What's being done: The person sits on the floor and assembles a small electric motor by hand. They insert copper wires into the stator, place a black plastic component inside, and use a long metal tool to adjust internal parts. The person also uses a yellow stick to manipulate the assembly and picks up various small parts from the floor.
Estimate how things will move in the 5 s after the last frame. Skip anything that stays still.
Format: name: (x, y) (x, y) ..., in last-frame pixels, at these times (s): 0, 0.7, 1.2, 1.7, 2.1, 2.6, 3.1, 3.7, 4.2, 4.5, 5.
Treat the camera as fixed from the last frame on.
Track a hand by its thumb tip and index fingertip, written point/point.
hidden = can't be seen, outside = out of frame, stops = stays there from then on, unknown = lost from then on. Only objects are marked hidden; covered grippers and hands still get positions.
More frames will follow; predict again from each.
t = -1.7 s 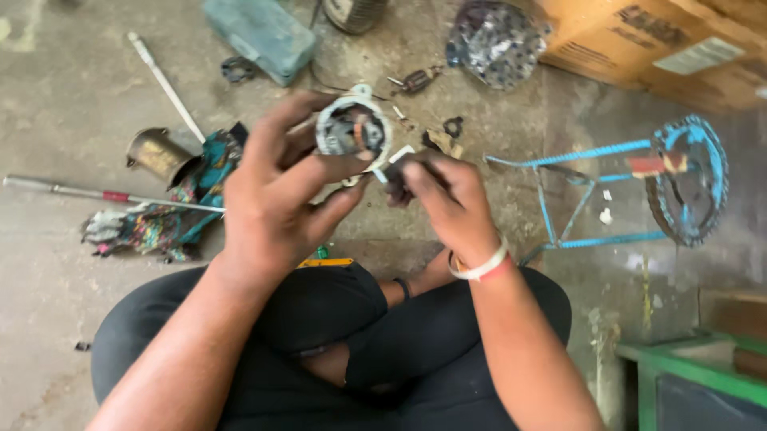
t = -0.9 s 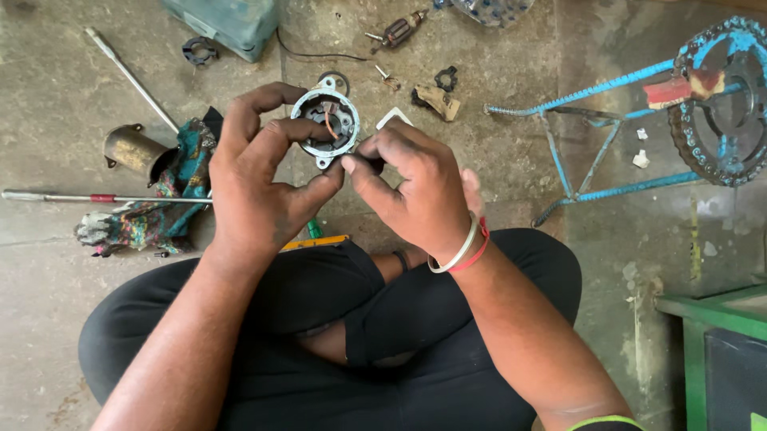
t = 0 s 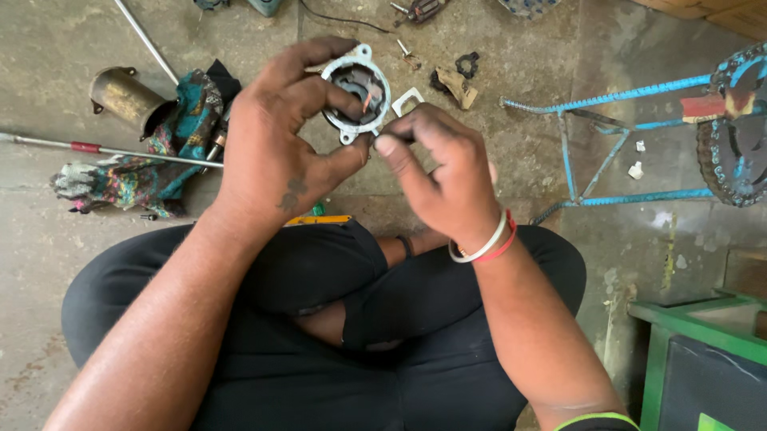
round metal motor end housing with copper wire and terminal bolt: (355, 95) (321, 65) (337, 71) (358, 94) (360, 91) (346, 80) (334, 73) (335, 76) (348, 87) (370, 103) (369, 111)
left hand: (360, 142)/(354, 113) (347, 101)/(325, 77) (355, 115)/(342, 95) (373, 129)/(354, 106) (379, 126)/(358, 105) (369, 123)/(345, 93) (363, 121)/(332, 92) (366, 116)/(332, 86) (370, 138)/(342, 102) (385, 144)/(368, 115) (390, 147)/(374, 123)
right hand: (382, 142)/(391, 142) (376, 160)/(384, 153) (392, 87)/(392, 88) (393, 115)/(399, 112) (400, 117)/(406, 111) (384, 113)/(395, 106) (380, 113)/(391, 99) (387, 106)/(395, 94) (399, 102)/(397, 96) (405, 112)/(419, 103) (400, 123)/(409, 108)

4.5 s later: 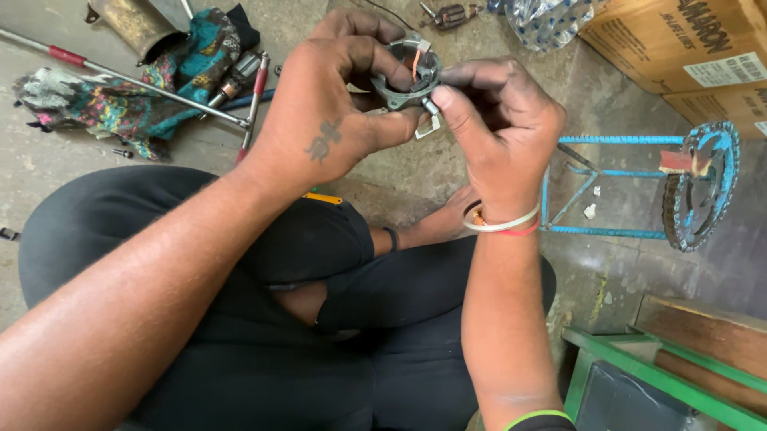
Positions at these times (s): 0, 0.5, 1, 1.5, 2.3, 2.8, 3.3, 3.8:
round metal motor end housing with copper wire and terminal bolt: (407, 74) (408, 81) (412, 78) (397, 28) (409, 45) (412, 74) (405, 73) (414, 82)
left hand: (413, 118)/(403, 86) (417, 122)/(408, 94) (411, 126)/(402, 94) (404, 89)/(386, 46) (413, 104)/(403, 53) (407, 128)/(403, 84) (420, 115)/(402, 81) (415, 107)/(408, 99)
right hand: (439, 91)/(454, 87) (435, 99)/(449, 86) (438, 106)/(445, 96) (430, 93)/(435, 39) (445, 95)/(434, 42) (436, 98)/(461, 65) (436, 94)/(441, 68) (434, 100)/(442, 68)

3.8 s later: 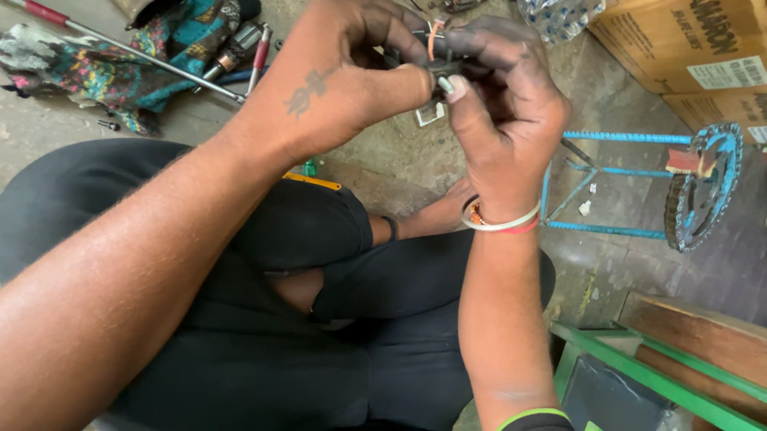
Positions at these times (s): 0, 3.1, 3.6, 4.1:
right hand: (450, 77)/(459, 43) (438, 58)/(433, 52) (363, 93)/(369, 87) (350, 74)/(361, 69)

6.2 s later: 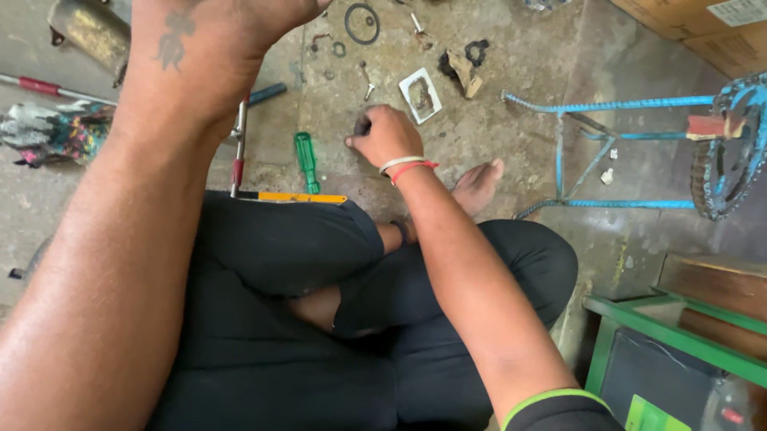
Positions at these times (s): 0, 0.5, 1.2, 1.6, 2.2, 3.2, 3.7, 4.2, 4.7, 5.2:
round metal motor end housing with copper wire and terminal bolt: hidden outside (347, 22) (361, 35) (358, 18) (353, 4) (347, 3) (341, 9) outside outside
right hand: (348, 143)/(363, 135) (356, 67)/(358, 58) (418, 19)/(430, 43) (423, 18)/(434, 47) (411, 13)/(419, 22) (405, 20)/outside (414, 22)/outside (464, 21)/(499, 38) (615, 416)/(616, 364) (612, 419)/(605, 380)

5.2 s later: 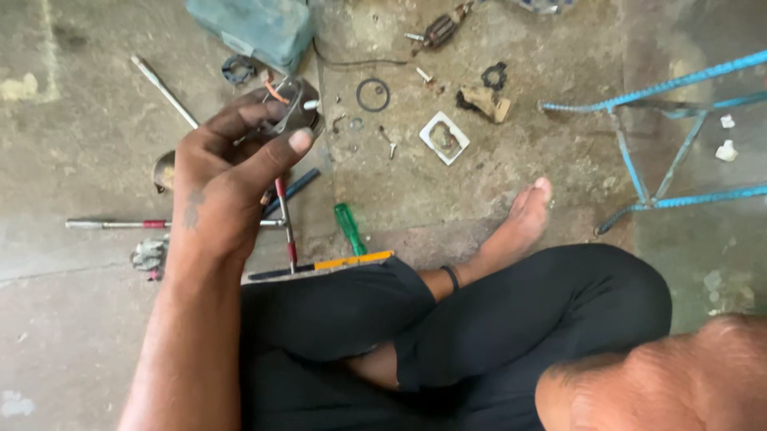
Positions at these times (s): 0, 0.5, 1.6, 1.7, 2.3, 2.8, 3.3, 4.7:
round metal motor end housing with copper wire and terminal bolt: (291, 105) (286, 111) (169, 71) (201, 69) (292, 84) (384, 123) (387, 136) (382, 139)
left hand: (302, 140)/(292, 111) (299, 136)/(282, 105) (197, 110)/(170, 76) (232, 109)/(207, 76) (329, 142)/(303, 97) (387, 173)/(389, 138) (399, 189)/(394, 150) (398, 181)/(384, 147)
right hand: outside outside (394, 96)/(397, 81) (389, 94)/(392, 81) (388, 86)/(372, 96) (421, 94)/(400, 107) (429, 104)/(419, 117) (436, 106)/(427, 110)

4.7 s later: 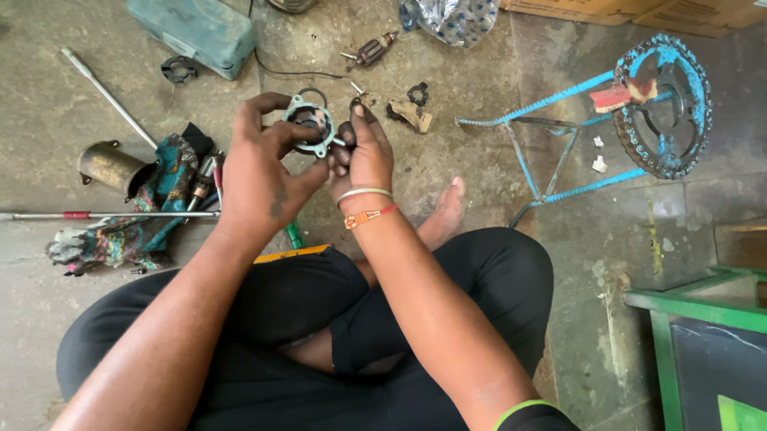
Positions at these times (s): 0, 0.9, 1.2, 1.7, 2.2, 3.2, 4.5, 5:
round metal motor end housing with copper wire and terminal bolt: (309, 127) (297, 111) (296, 113) (296, 109) (299, 112) (312, 131) (314, 130) (318, 123)
small brown washer: (356, 105) (332, 107) hidden hidden hidden hidden hidden hidden
left hand: (324, 164)/(311, 134) (309, 135)/(296, 117) (311, 139)/(303, 121) (306, 131)/(300, 115) (310, 136)/(302, 119) (311, 135)/(315, 128) (318, 134)/(318, 125) (330, 137)/(319, 126)
right hand: (359, 108)/(352, 112) (334, 112)/(334, 107) (320, 123)/(321, 105) (353, 141)/(361, 146) (364, 111)/(355, 94) (332, 135)/(331, 107) (338, 125)/(332, 108) (347, 124)/(340, 114)

